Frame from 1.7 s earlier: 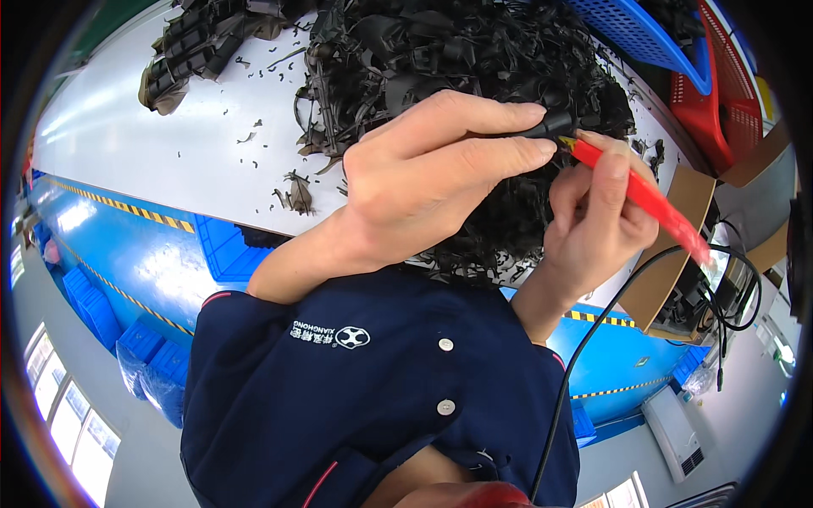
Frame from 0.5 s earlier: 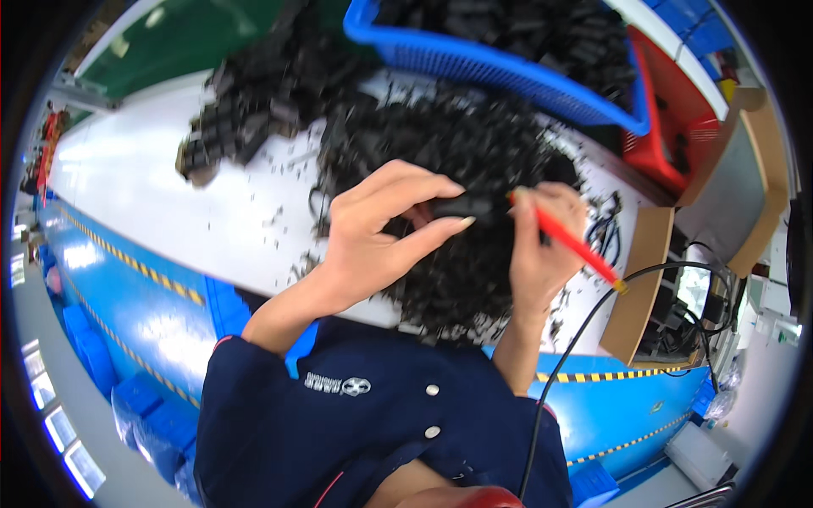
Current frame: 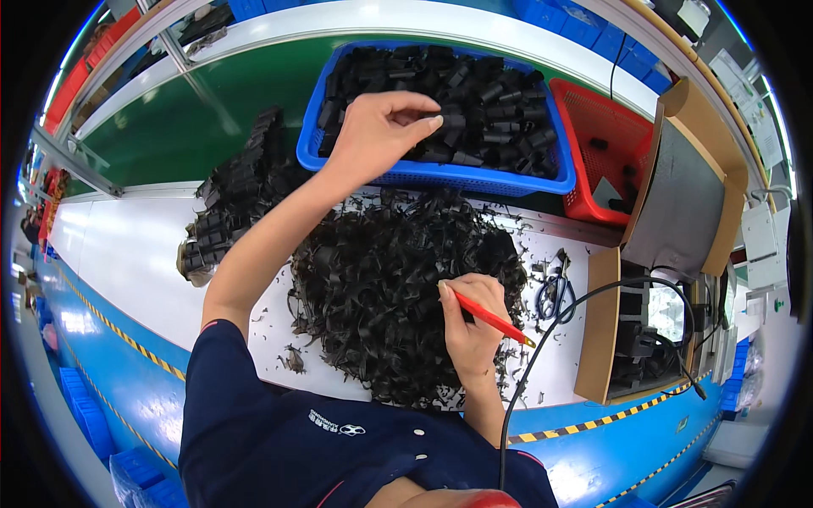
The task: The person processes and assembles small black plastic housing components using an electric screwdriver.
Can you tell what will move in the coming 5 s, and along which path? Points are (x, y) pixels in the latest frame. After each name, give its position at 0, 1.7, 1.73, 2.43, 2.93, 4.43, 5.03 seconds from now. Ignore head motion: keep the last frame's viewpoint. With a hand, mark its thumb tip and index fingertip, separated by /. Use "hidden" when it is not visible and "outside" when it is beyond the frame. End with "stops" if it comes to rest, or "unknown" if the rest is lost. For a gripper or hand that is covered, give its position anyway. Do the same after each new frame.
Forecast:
red trimming knife with yellow tip: (489, 317) (565, 301) (563, 300) (503, 290) (498, 285) (480, 347) (421, 405)
small black molded housing: hidden (474, 296) (474, 296) (429, 284) (438, 284) (449, 295) (439, 298)
left hand: (433, 121)/(431, 113) (449, 281)/(435, 264) (444, 303)/(432, 281) (428, 308)/(421, 262) (435, 288)/(433, 251) (440, 289)/(445, 287) (428, 306)/(435, 285)
right hand: (445, 286)/(448, 286) (559, 272)/(541, 265) (552, 268)/(535, 263) (477, 264)/(468, 248) (464, 262)/(459, 255) (449, 308)/(469, 284) (380, 398)/(390, 371)

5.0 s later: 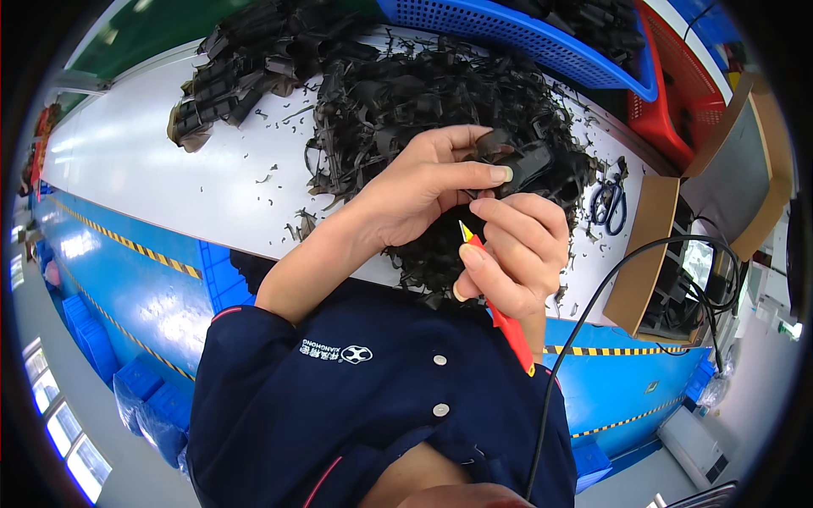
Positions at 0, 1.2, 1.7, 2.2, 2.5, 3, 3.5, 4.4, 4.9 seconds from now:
red trimming knife with yellow tip: (500, 305) (631, 195) (601, 186) (584, 207) (583, 218) (608, 189) (566, 173) (596, 181) (589, 218)
small black molded housing: (521, 165) (572, 137) (502, 121) (510, 140) (501, 159) (502, 163) (436, 131) (498, 151) (493, 161)
left hand: (511, 171)/(511, 150) (397, 101)/(384, 113) (513, 148)/(504, 100) (510, 159)/(506, 114) (496, 166)/(498, 146) (515, 208)/(519, 132) (477, 160)/(451, 78) (483, 171)/(494, 123) (488, 179)/(497, 141)
right hand: (440, 288)/(465, 250) (625, 167)/(604, 146) (598, 165)/(561, 144) (556, 161)/(547, 135) (564, 149)/(562, 134) (566, 132)/(571, 126) (529, 122)/(536, 117) (602, 166)/(555, 160) (539, 157)/(539, 145)

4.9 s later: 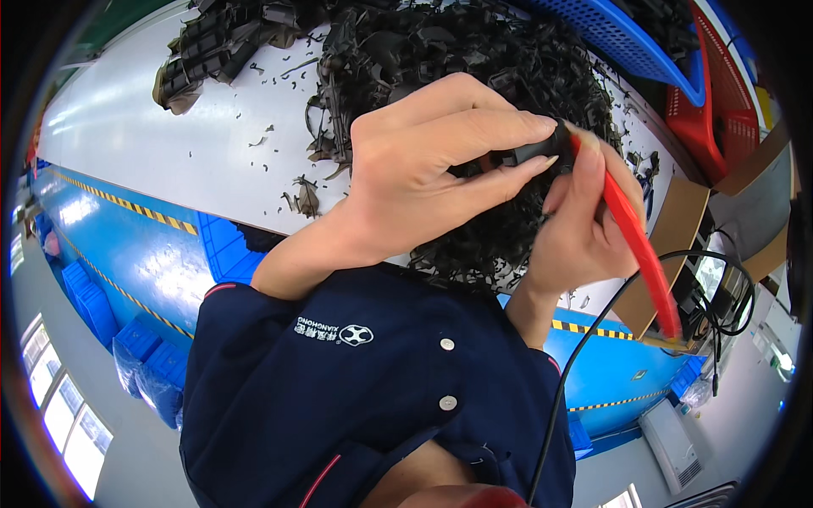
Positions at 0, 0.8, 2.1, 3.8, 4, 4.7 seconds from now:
red trimming knife with yellow tip: (631, 230) (635, 177) (644, 185) (670, 200) (656, 201) (647, 199)
small black molded housing: (536, 147) (539, 135) (591, 130) hidden hidden hidden
small black molded housing: hidden hidden hidden (561, 131) (583, 190) (570, 135)
left hand: (525, 166)/(546, 126) (505, 145)/(530, 122) (475, 79)/(491, 44) (519, 167)/(540, 171) (517, 191)/(531, 209) (565, 167)/(567, 122)
right hand: (586, 148)/(588, 134) (636, 152)/(583, 142) (598, 154)/(596, 144) (674, 160)/(659, 126) (645, 139)/(622, 102) (635, 137)/(627, 108)

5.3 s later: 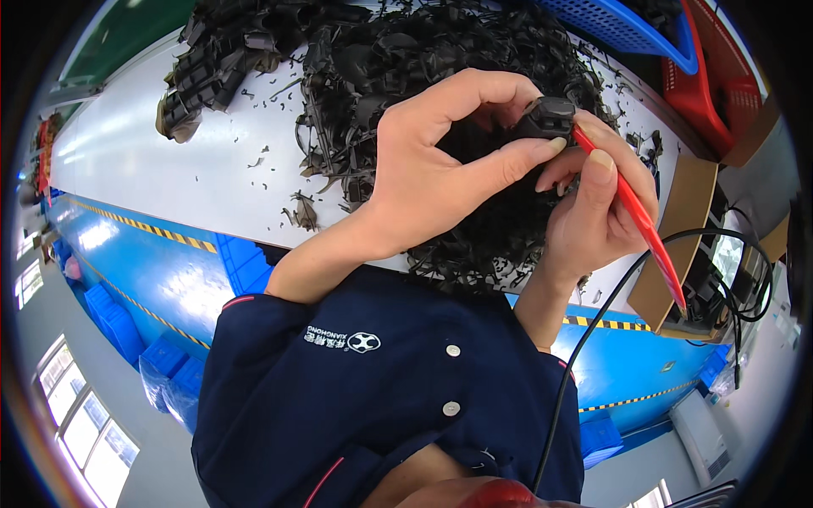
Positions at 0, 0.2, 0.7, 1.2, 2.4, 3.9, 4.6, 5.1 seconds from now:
red trimming knife with yellow tip: (634, 211) (637, 229) (639, 208) (645, 170) (634, 184) (618, 158) (618, 174) (599, 215)
small black molded housing: (544, 122) (535, 118) (544, 119) (517, 147) (504, 129) (521, 130) (484, 128) outside
left hand: (525, 140)/(526, 92) (527, 137)/(533, 109) (525, 137)/(519, 120) (529, 182)/(513, 140) (481, 151)/(492, 99) (480, 142)/(500, 130) (462, 145)/(459, 102) outside
right hand: (616, 161)/(587, 119) (617, 155)/(609, 124) (595, 122)/(608, 117) (595, 104)/(596, 102) (637, 166)/(579, 153) (610, 133)/(560, 130) (552, 104)/(561, 99) (557, 136)/(567, 134)

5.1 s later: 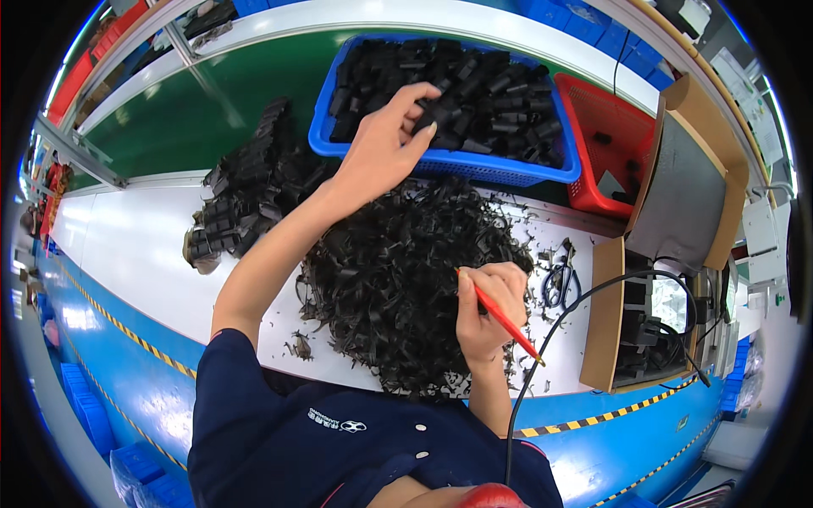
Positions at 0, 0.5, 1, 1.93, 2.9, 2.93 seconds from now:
red trimming knife with yellow tip: (500, 316) (507, 315) (566, 303) (514, 256) (524, 259) (524, 261)
small black molded housing: hidden hidden hidden (435, 266) (455, 276) (456, 277)
left hand: (432, 135)/(436, 99) (434, 50)/(427, 30) (451, 43)/(443, 14) (411, 287)/(410, 286) (439, 301)/(433, 277) (438, 300)/(432, 275)
right hand: (463, 275)/(467, 272) (469, 273)/(474, 269) (549, 266)/(533, 260) (496, 229)/(474, 224) (497, 226)/(482, 225) (497, 228)/(483, 226)

